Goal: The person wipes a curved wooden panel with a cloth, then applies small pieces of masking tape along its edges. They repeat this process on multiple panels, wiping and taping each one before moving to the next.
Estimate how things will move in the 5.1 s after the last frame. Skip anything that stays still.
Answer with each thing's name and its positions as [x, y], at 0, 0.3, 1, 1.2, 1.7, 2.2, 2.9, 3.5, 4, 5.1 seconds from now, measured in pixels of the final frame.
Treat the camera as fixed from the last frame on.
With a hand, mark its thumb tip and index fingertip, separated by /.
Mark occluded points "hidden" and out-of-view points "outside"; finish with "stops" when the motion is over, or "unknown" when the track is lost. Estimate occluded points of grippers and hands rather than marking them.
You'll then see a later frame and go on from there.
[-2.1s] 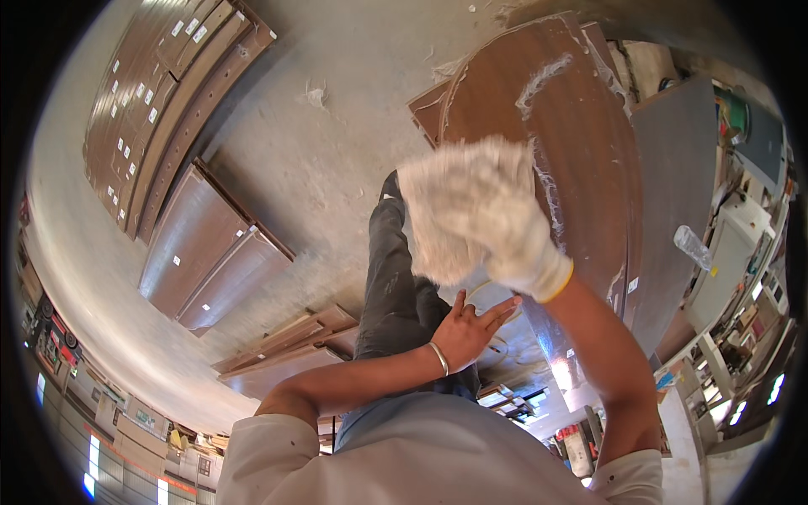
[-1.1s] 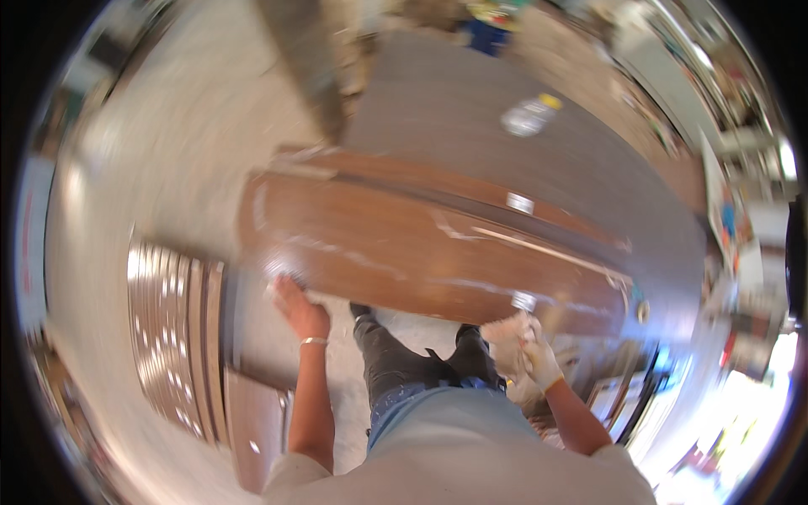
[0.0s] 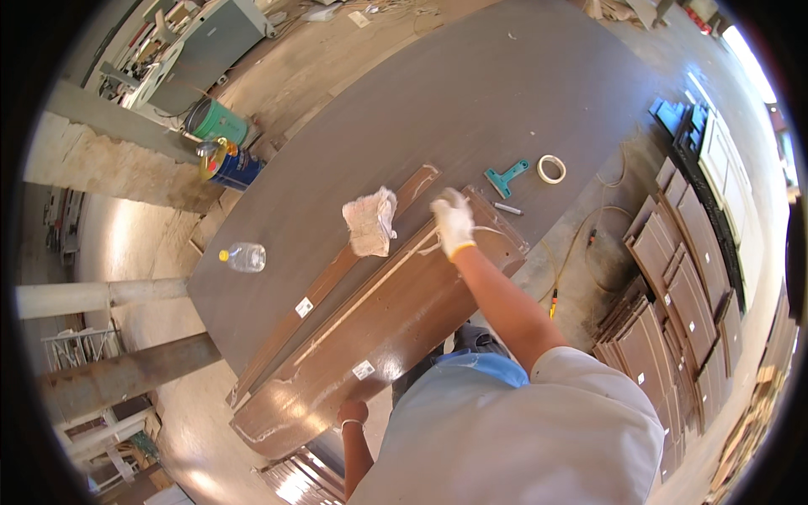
masking tape roll: [550, 168] [552, 168] [486, 256] [470, 297] [519, 338] [537, 337] [515, 355] [498, 338] [486, 325] [484, 342]
small piece of masking tape: hidden hidden hidden hidden hidden hidden hidden hidden [473, 321] [482, 285]
wide brown wooden panel: [385, 331] [386, 326] [429, 308] stops
left hand: [360, 401]/[354, 405] [348, 405]/[346, 410] [432, 288]/[422, 267] [490, 317]/[454, 256] [526, 363]/[516, 330] [506, 350]/[505, 344] [491, 339]/[491, 338] [479, 328]/[478, 328] [476, 325]/[470, 312] [482, 280]/[480, 274]
right hand: [441, 202]/[446, 192] [544, 184]/[552, 171] [485, 284]/[484, 273] [476, 326]/[471, 311] [521, 356]/[511, 340] [524, 359]/[528, 351] [520, 360]/[506, 353] [499, 347]/[489, 340] [481, 337]/[476, 334] [482, 348]/[479, 348]

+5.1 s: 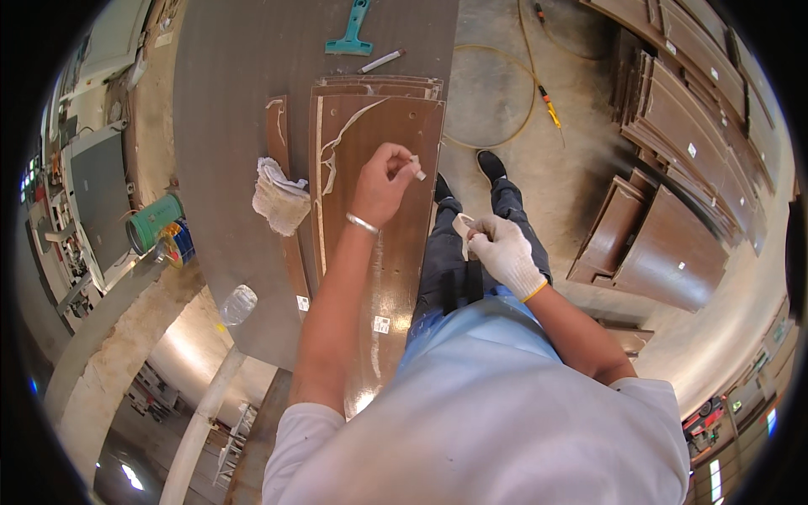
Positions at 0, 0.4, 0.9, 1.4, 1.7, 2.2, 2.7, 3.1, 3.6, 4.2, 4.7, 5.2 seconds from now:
small piece of masking tape: [418, 169] [430, 149] [432, 147] [431, 147] [428, 153] [431, 157] [431, 152] stops
left hand: [413, 164]/[406, 158] [424, 141]/[419, 141] [424, 141]/[417, 139] [421, 148]/[422, 123] [417, 157]/[419, 151] [423, 157]/[421, 151] [421, 152]/[423, 145] [423, 152]/[424, 146] [424, 151]/[424, 144] [422, 149]/[423, 144] [421, 141]/[412, 136] [434, 140]/[399, 132]

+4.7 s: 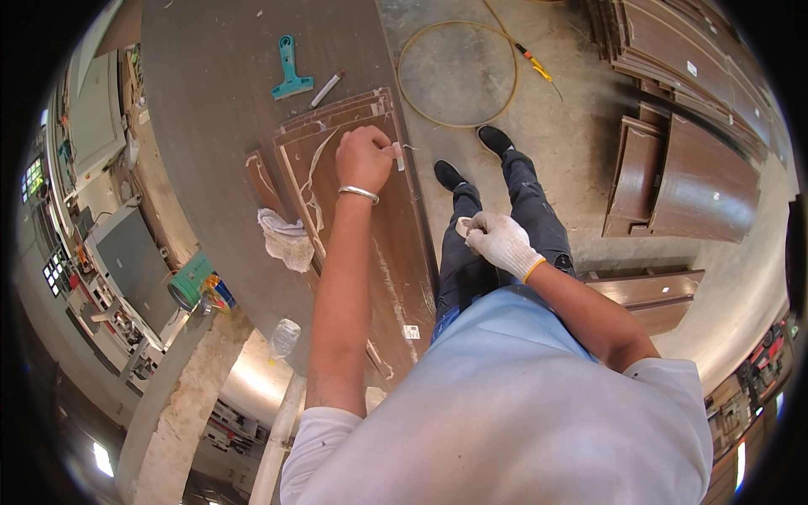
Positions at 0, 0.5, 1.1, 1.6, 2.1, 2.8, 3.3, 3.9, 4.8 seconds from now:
masking tape roll: [465, 227] [467, 225] [480, 217] [501, 193] [439, 176] [307, 278] [320, 284] stops
wide brown wooden panel: [383, 255] [383, 255] [383, 255] [383, 255] [385, 295] [406, 312] [411, 327] [422, 366] [401, 316]
left hand: [394, 151]/[383, 150] [405, 147]/[370, 150] [406, 157]/[371, 164] [400, 134]/[372, 150] [421, 239]/[409, 243] [450, 342]/[460, 330] [442, 347]/[450, 340] [440, 405]/[449, 398] [435, 351]/[442, 345]
right hand: [467, 229]/[471, 236] [471, 227]/[474, 233] [478, 210]/[488, 223] [504, 187]/[507, 192] [456, 175]/[441, 161] [322, 249]/[307, 252] [370, 66]/[364, 46] [357, 24]/[358, 37] [248, 68]/[263, 75]

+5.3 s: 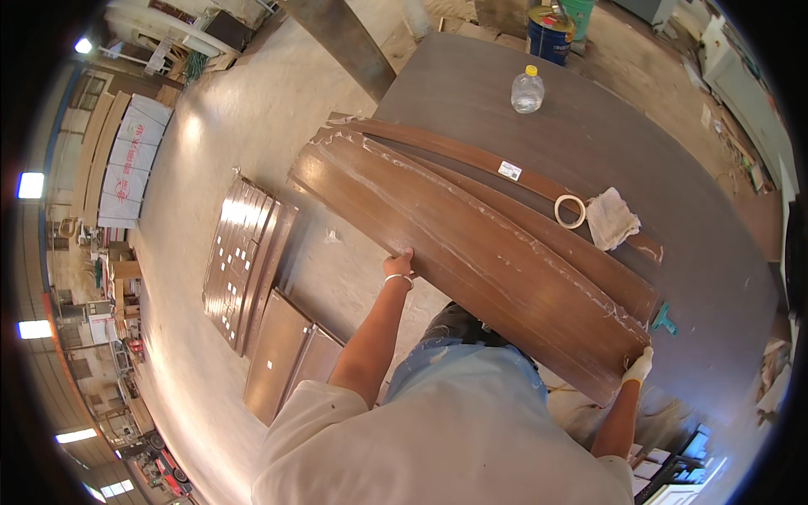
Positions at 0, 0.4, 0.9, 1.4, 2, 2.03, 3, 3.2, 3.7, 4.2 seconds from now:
off-white wiping cloth: [611, 218] [611, 218] [611, 218] [611, 218] [613, 215] [614, 216] [600, 218] [587, 200] [581, 182] [590, 344]
wide brown wooden panel: [473, 252] [488, 262] [498, 271] [503, 264] [486, 267] stops
clear plastic bottle with yellow cap: [528, 91] [528, 91] [528, 91] [528, 91] [528, 91] [528, 91] [560, 118] [577, 117] [552, 134] [548, 123]
left hand: [409, 247]/[408, 252] [399, 243]/[403, 253] [400, 241]/[402, 254] [402, 240]/[405, 253] [407, 271]/[405, 280] [406, 273]/[404, 282] [541, 118]/[556, 104] [562, 124]/[580, 125] [534, 137]/[546, 120] [490, 156]/[491, 130]
right hand: [650, 344]/[642, 341] [656, 341]/[651, 336] [592, 399]/[590, 394] [595, 381]/[597, 375] [598, 226]/[602, 222] [601, 225]/[603, 223] [595, 236]/[605, 226] [585, 220]/[591, 206] [591, 202]/[582, 185] [561, 346]/[569, 332]

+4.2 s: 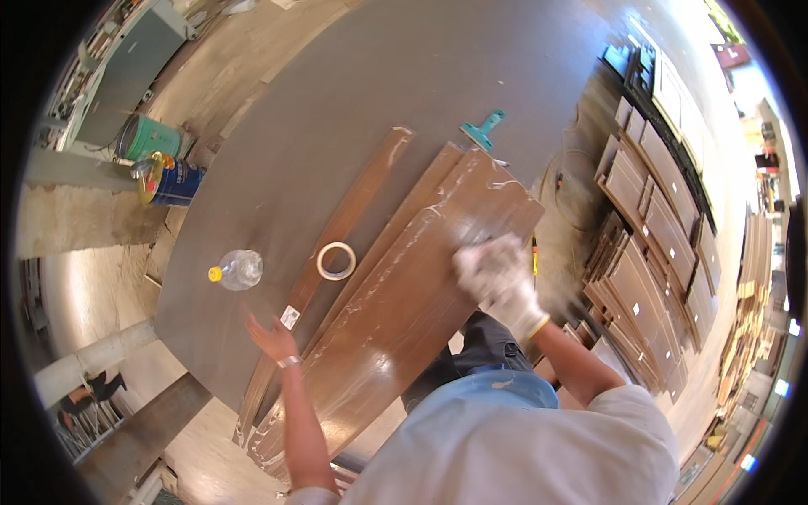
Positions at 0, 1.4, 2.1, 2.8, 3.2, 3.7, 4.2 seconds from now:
off-white wiping cloth: [489, 265] [453, 182] [379, 259] [278, 465] [285, 466] [337, 434] [568, 237]
left hand: [276, 317]/[250, 312] [357, 379]/[326, 377] [383, 354]/[352, 352] [348, 416]/[327, 413] [344, 412]/[318, 411] [399, 417]/[389, 406] [384, 443]/[377, 436]
right hand: [484, 289]/[471, 279] [453, 186]/[444, 176] [379, 267]/[370, 256] [291, 463]/[280, 462] [302, 461]/[294, 463] [358, 428]/[344, 435] [551, 223]/[544, 206]

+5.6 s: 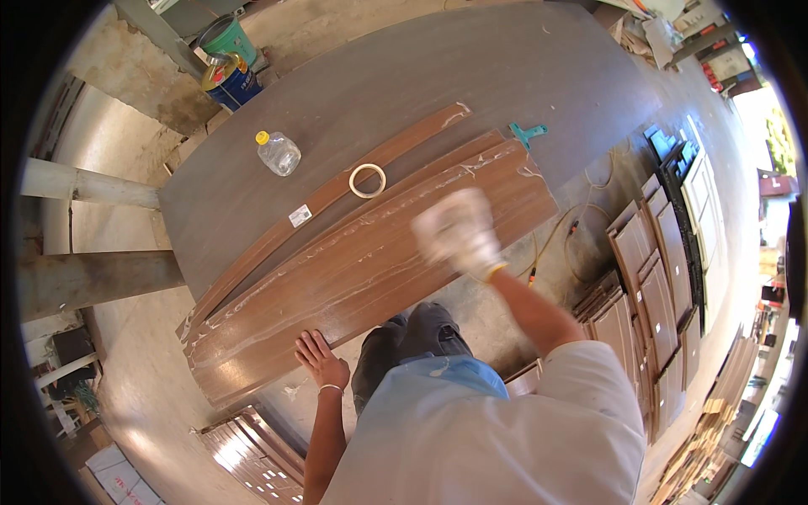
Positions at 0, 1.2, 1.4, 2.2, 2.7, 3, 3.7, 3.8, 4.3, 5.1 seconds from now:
off-white wiping cloth: [452, 226] [497, 194] [524, 203] [511, 214] [514, 209] [512, 207] [513, 207] [513, 207] [478, 221] [431, 203]
left hand: [336, 360]/[311, 331] [411, 201]/[409, 181] [456, 190]/[455, 172] [448, 175]/[449, 177] [412, 183]/[409, 184] [415, 200]/[408, 200] [380, 211]/[371, 215] [359, 220]/[351, 221] [341, 240]/[334, 246] [291, 267]/[285, 258]
right hand: [449, 236]/[448, 230] [488, 213]/[481, 202] [511, 217]/[512, 207] [498, 228]/[505, 222] [499, 224]/[504, 216] [496, 221]/[500, 211] [496, 221]/[501, 212] [496, 221]/[501, 213] [465, 240]/[465, 231] [433, 220]/[424, 212]

